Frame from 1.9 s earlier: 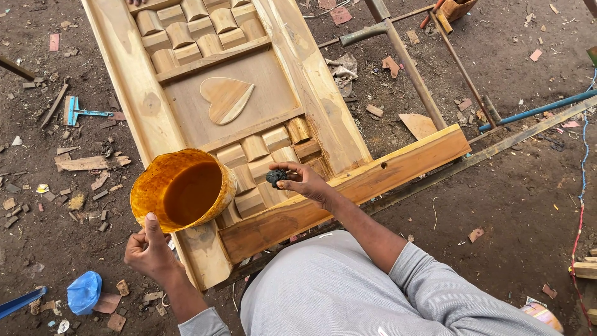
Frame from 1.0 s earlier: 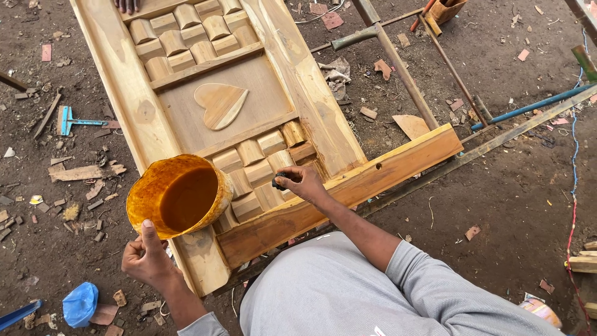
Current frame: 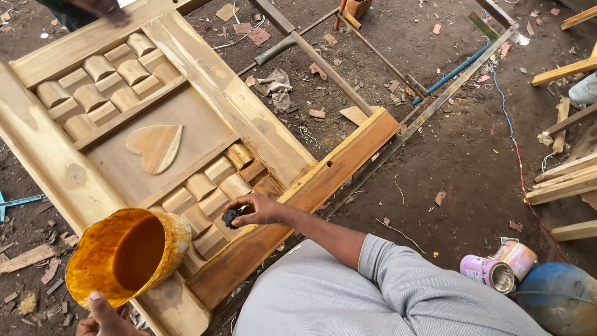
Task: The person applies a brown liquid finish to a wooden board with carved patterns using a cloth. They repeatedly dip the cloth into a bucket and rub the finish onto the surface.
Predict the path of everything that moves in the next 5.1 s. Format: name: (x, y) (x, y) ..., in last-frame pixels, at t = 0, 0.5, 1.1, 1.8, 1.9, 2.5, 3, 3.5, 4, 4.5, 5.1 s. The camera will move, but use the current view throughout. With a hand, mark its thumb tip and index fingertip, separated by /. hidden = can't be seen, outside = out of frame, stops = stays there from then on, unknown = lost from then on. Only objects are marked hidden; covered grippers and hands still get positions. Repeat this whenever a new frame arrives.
orange-stained plastic bucket: (127, 257) (128, 260) (128, 257) (128, 251) (129, 250) (129, 248) (131, 239) (126, 249) (119, 250) (120, 246) (130, 242)
small dark wadded cloth: (231, 217) (240, 234) (242, 226) (243, 207) (240, 209) (231, 205) (179, 206) (126, 243) (135, 235) (98, 255) (154, 167)
left hand: (95, 294)/(102, 301) (95, 301)/(113, 309) (98, 297)/(113, 323) (98, 292)/(113, 318) (98, 291)/(113, 317) (104, 285)/(117, 304) (105, 276)/(118, 289) (102, 277)/(116, 297) (97, 277)/(110, 300) (99, 275)/(113, 297) (100, 278)/(116, 302)
right hand: (235, 226)/(226, 211) (246, 244)/(232, 228) (243, 239)/(232, 223) (240, 215)/(237, 201) (239, 215)/(235, 202) (231, 208)/(226, 197) (181, 213)/(170, 195) (122, 239)/(120, 245) (133, 233)/(135, 238) (106, 253)/(84, 257) (159, 171)/(151, 159)

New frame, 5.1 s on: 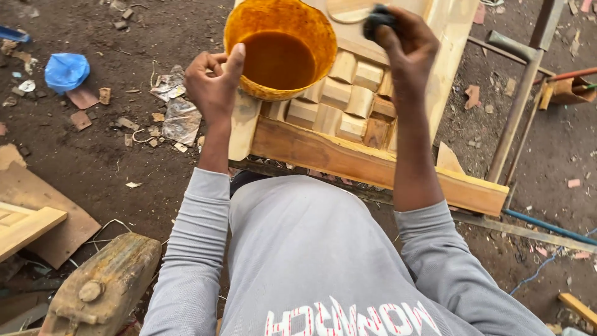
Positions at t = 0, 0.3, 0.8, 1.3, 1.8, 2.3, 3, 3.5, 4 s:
orange-stained plastic bucket: (280, 49) (281, 46) (287, 37) (286, 32) (284, 36) (275, 40) (277, 41) (271, 43) (269, 44)
small dark wadded cloth: (379, 24) (399, 69) (386, 64) (367, 65) (380, 68) (378, 55) hidden hidden (357, 67)
left hand: (238, 47)/(221, 76) (241, 45)/(223, 75) (247, 38)/(228, 72) (247, 32)/(231, 64) (245, 37)/(228, 66) (237, 41)/(224, 67) (239, 43)/(227, 68) (232, 43)/(222, 69) (230, 44)/(218, 71)
right hand: (379, 32)/(385, 14) (398, 70)/(404, 60) (382, 65)/(380, 58) (373, 70)/(365, 66) (379, 69)/(374, 69) (375, 56)/(371, 56) (376, 44)/(368, 57) (361, 58)/(356, 59) (354, 75)/(358, 68)

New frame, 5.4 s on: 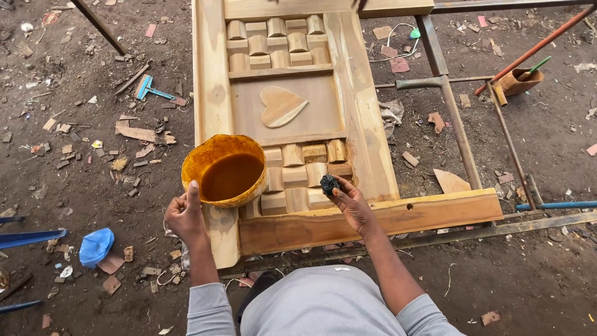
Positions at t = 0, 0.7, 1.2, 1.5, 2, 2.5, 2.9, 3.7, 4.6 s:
orange-stained plastic bucket: (225, 171) (224, 170) (221, 163) (220, 159) (217, 160) (219, 158) (218, 159) (223, 160) (224, 163)
small dark wadded cloth: (329, 184) (319, 149) (308, 151) (306, 146) (297, 139) hidden hidden (300, 143) (318, 154)
left hand: (191, 184)/(192, 209) (191, 183)/(191, 207) (188, 176)/(184, 199) (187, 173)/(186, 199) (187, 171)/(184, 196) (186, 171)/(186, 194) (188, 172)/(186, 195) (190, 173)/(187, 197) (192, 178)/(191, 201)
right hand: (335, 191)/(332, 177) (320, 158)/(316, 141) (314, 156)/(307, 151) (311, 150)/(304, 146) (301, 137)/(301, 139) (301, 138)/(300, 138) (300, 137)/(298, 137) (303, 150)/(300, 145) (315, 157)/(317, 152)

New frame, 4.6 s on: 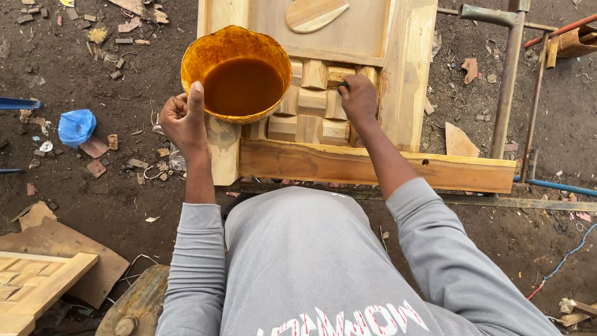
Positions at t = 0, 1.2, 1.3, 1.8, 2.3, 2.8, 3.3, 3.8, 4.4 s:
orange-stained plastic bucket: (236, 75) (230, 68) (231, 68) (231, 65) (232, 60) (230, 60) (232, 69) (236, 74) (217, 73)
small dark wadded cloth: (344, 86) (330, 81) (339, 82) (348, 70) (357, 57) (354, 78) (361, 72) (344, 87) (256, 66)
left hand: (195, 86)/(190, 113) (189, 80)/(184, 108) (189, 80)/(183, 108) (190, 78)/(184, 108) (190, 73)/(185, 102) (189, 72)/(184, 103) (193, 78)/(187, 105) (197, 80)/(191, 104) (188, 84)/(176, 108)
right hand: (340, 88)/(343, 83) (330, 86)/(335, 85) (340, 86)/(344, 82) (369, 71)/(368, 64) (358, 59)/(357, 56) (355, 77)/(354, 72) (363, 87)/(355, 65) (341, 95)/(342, 79) (250, 80)/(254, 52)

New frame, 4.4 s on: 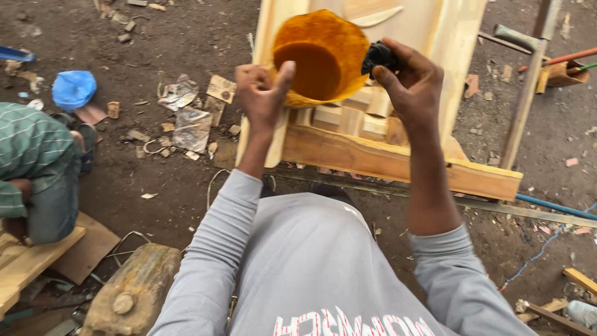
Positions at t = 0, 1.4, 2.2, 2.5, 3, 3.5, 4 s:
orange-stained plastic bucket: (320, 59) (314, 66) (311, 61) (304, 59) (307, 67) (298, 72) (291, 73)
small dark wadded cloth: (380, 59) (338, 40) (436, 145) hidden hidden hidden hidden
left hand: (290, 65)/(267, 87) (289, 70)/(266, 94) (278, 67)/(261, 82) (277, 65)/(255, 71) (287, 73)/(256, 60) (272, 83)/(250, 61) (261, 89)/(246, 71)
right hand: (372, 71)/(379, 45) (339, 45)/(336, 25) (434, 146)/(440, 135) unknown

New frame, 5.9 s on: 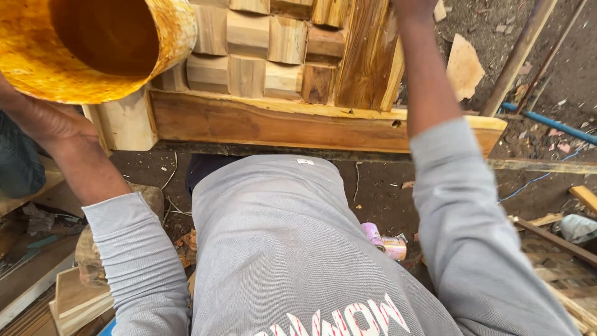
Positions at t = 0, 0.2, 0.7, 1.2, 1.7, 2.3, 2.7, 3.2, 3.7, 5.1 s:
orange-stained plastic bucket: (89, 39) (79, 30) (75, 28) (71, 27) (79, 26) (83, 12) (90, 10) (95, 32) (76, 32) (53, 37)
small dark wadded cloth: hidden (363, 64) (375, 41) (386, 20) outside (396, 8) (378, 34) (290, 86) (61, 71) (45, 9)
left hand: (7, 87)/outside outside outside outside (1, 64)/(12, 41) outside/(36, 48) (14, 20)/(52, 60) (47, 44)/(51, 67) (19, 50)/(14, 34) (14, 55)/outside

